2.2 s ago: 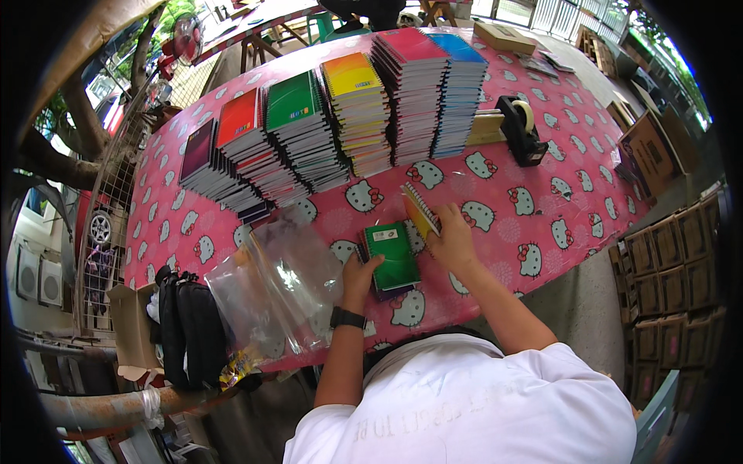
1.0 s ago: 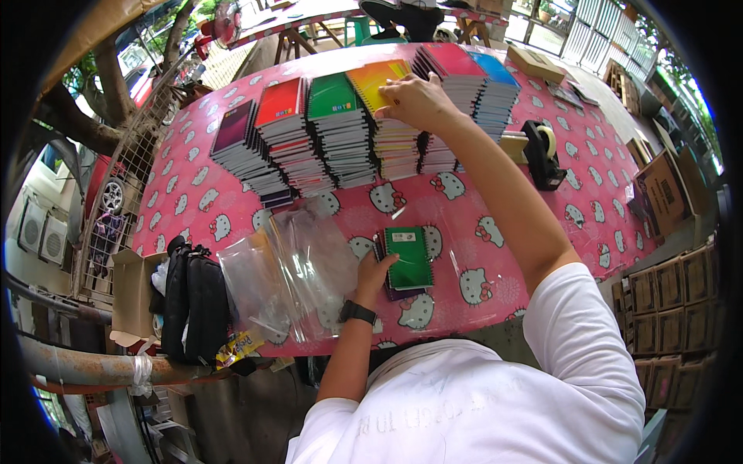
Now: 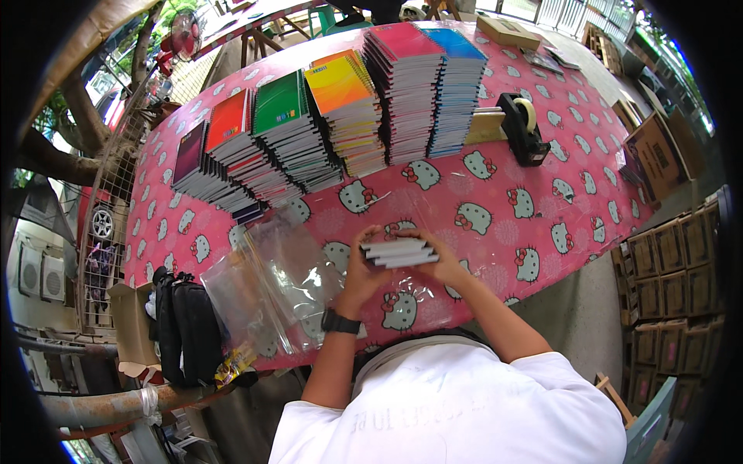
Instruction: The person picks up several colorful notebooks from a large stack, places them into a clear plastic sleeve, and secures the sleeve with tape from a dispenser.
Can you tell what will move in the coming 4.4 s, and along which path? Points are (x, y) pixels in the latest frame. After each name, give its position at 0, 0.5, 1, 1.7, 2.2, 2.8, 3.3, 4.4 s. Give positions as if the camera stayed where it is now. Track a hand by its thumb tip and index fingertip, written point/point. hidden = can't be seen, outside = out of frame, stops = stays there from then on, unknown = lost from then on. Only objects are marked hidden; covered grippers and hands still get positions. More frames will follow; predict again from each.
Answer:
bundle of small spiral notebooks: (398, 252) (384, 252) (404, 261) (400, 266) (400, 265) (400, 265) (405, 246) (412, 225)
yellow spiral notebooks: (398, 261) (386, 249) (406, 257) (415, 260) (415, 260) (417, 257) (425, 245) hidden
pink spiral notebooks: (405, 41) (405, 41) (404, 24) (387, 260) (386, 261) (389, 261) (397, 255) hidden
blue spiral notebooks: (455, 44) (455, 44) (455, 44) (455, 44) (445, 44) (494, 75) (401, 272) (421, 220)
clear plastic sleeve: (416, 253) (416, 253) (416, 253) (416, 253) (416, 253) (416, 253) (416, 253) (430, 239)
left hand: (400, 266)/(378, 230) (389, 243)/(377, 233) (390, 242)/(390, 241) (386, 251)/(383, 245) (386, 252)/(383, 245) (373, 245)/(376, 240) (406, 275)/(380, 237) (412, 211)/(405, 221)
right hand: (408, 268)/(402, 235) (427, 172)/(417, 147) (420, 34)/(423, 21) (431, 201)/(429, 186) (456, 64)/(451, 50) (525, 100)/(524, 86) (422, 271)/(427, 227) (478, 217)/(483, 211)

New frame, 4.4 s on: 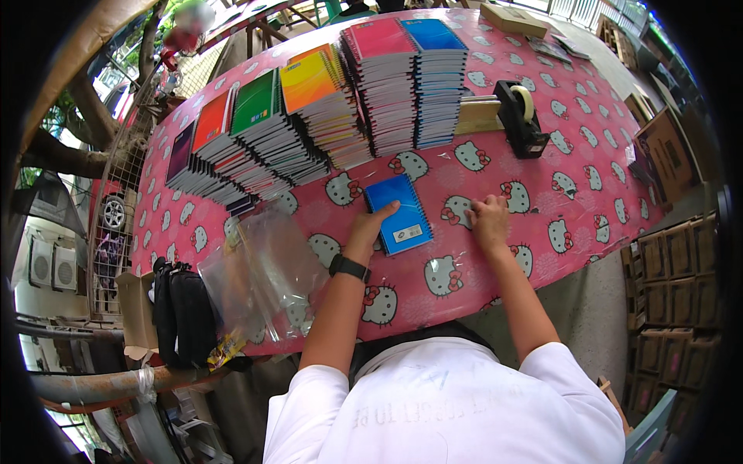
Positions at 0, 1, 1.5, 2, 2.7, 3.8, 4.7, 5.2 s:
clear plastic sleeve: (418, 232) (413, 217) (409, 219) (390, 223) (403, 216) stops
left hand: (396, 203)/(392, 213) (402, 220)/(390, 205) (378, 219)/(385, 217) (359, 227)/(356, 223) (392, 173)/(386, 171) (410, 234)/(405, 199) (409, 233)/(405, 196) (403, 226)/(392, 191)
right hand: (470, 211)/(475, 204) (420, 222)/(411, 203) (410, 223)/(400, 199) (413, 221)/(410, 199) (398, 211)/(405, 208) (406, 244)/(404, 183) (528, 161)/(530, 157) (444, 218)/(451, 202)

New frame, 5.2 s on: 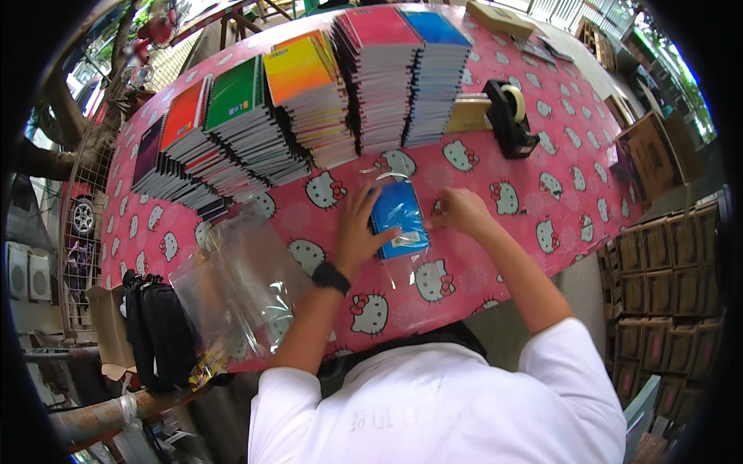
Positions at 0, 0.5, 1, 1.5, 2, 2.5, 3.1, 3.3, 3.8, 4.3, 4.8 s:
bundle of small spiral notebooks: (399, 219) (387, 219) (389, 235) (384, 237) (389, 233) (384, 235) (387, 236) (388, 231) (381, 234) (382, 236) (402, 234)
clear plastic sleeve: (399, 222) (387, 217) (389, 233) (384, 235) (386, 228) (383, 231) (385, 232) (386, 226) (382, 231) (382, 234) (402, 231)
black tape dispenser: (510, 118) (510, 118) (510, 118) (510, 118) (510, 118) (510, 118) (510, 118) (510, 118) (506, 119) (501, 168) (485, 144)
left hand: (390, 231)/(378, 194) (399, 253)/(367, 204) (369, 283)/(357, 244) (375, 288)/(368, 241) (377, 284)/(395, 240) (372, 283)/(391, 241) (376, 288)/(395, 241) (381, 287)/(395, 237) (381, 264)/(383, 235) (381, 263)/(384, 234) (411, 266)/(393, 233)
right hand: (432, 222)/(438, 204) (411, 246)/(409, 195) (448, 252)/(420, 233) (439, 266)/(399, 253) (412, 199)/(402, 190) (519, 126)/(522, 132) (386, 220)/(402, 215) (415, 222)/(437, 199) (507, 148)/(525, 141) (497, 205)/(519, 194) (425, 200)/(427, 185)

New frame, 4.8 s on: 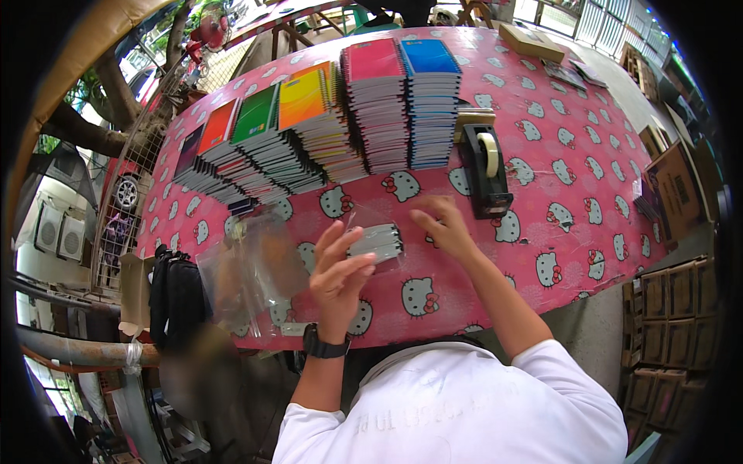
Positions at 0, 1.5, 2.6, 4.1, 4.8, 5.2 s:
bundle of small spiral notebooks: (375, 244) (379, 254) (377, 256) (392, 252) (394, 261) (394, 260)
clear plastic sleeve: (375, 241) (379, 254) (377, 256) (392, 252) (394, 259) (394, 258)
left hand: (381, 274)/(365, 242) (392, 289)/(382, 254) (388, 295)/(385, 251) (388, 274)/(390, 256) (350, 274)/(354, 252) (372, 246)/(379, 230)
right hand: (416, 219)/(421, 205) (499, 176)/(502, 176) (371, 249)/(390, 230) (442, 254)/(432, 238) (438, 293)/(406, 262) (438, 291)/(402, 266)

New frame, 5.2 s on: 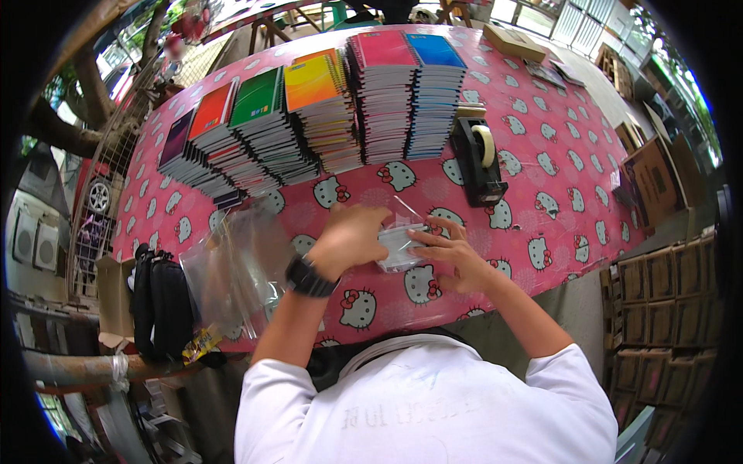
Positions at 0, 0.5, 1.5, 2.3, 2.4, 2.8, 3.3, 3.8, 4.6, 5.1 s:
left hand: (380, 234)/(385, 217) (355, 259)/(368, 244) (365, 277)/(402, 250) (375, 285)/(400, 257) (376, 287)/(400, 258) (410, 273)/(409, 245) (387, 238)/(376, 208) (397, 257)/(398, 240) (407, 283)/(402, 250) (414, 282)/(415, 248)
right hand: (444, 276)/(410, 252) (439, 284)/(404, 260) (448, 240)/(434, 211) (422, 224)/(427, 232) (400, 245)/(416, 239) (423, 261)/(420, 242) (415, 244)/(409, 222) (403, 265)/(407, 244) (483, 177)/(489, 171) (492, 209)/(490, 210)

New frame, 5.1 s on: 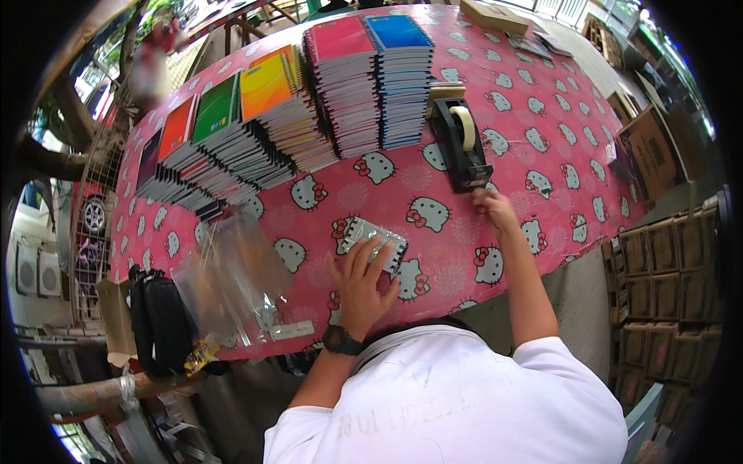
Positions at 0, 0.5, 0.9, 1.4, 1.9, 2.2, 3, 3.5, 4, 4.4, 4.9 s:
bundle of small spiral notebooks: (375, 245) (377, 241) (371, 244) (544, 218) (606, 170) (612, 170) (607, 134) (607, 134) hidden hidden hidden
clear plastic sleeve: (375, 245) (377, 241) (371, 244) (544, 218) (606, 170) (612, 170) (607, 134) (607, 134) hidden hidden hidden
clear plastic sleeve: (255, 273) (255, 273) (255, 273) (255, 273) (271, 278) (278, 264) (311, 289) (351, 279) (327, 289) (307, 295) (321, 288)
purple spiral notebooks: (149, 161) (149, 161) (149, 161) (149, 161) (149, 161) (149, 161) (149, 161) (149, 161) (149, 161) (145, 168) (296, 230)
left hand: (396, 280)/(391, 245) (395, 283)/(385, 241) (367, 269)/(335, 225) (402, 243)/(400, 228) (364, 278)/(353, 251) (359, 280)/(346, 253) (322, 275)/(295, 261) (314, 278)/(295, 255) (331, 293)/(326, 273) (328, 284)/(321, 260) (311, 251)/(300, 236)
right hand: (475, 193)/(473, 194) (377, 234)/(392, 212) (410, 246)/(406, 223) (560, 210)/(548, 209) (581, 195)/(591, 183) (598, 188)/(600, 175) (471, 170)/(460, 155) (373, 266)/(368, 233) (186, 230)/(173, 217) (155, 195)/(144, 189) (184, 145)/(177, 120)

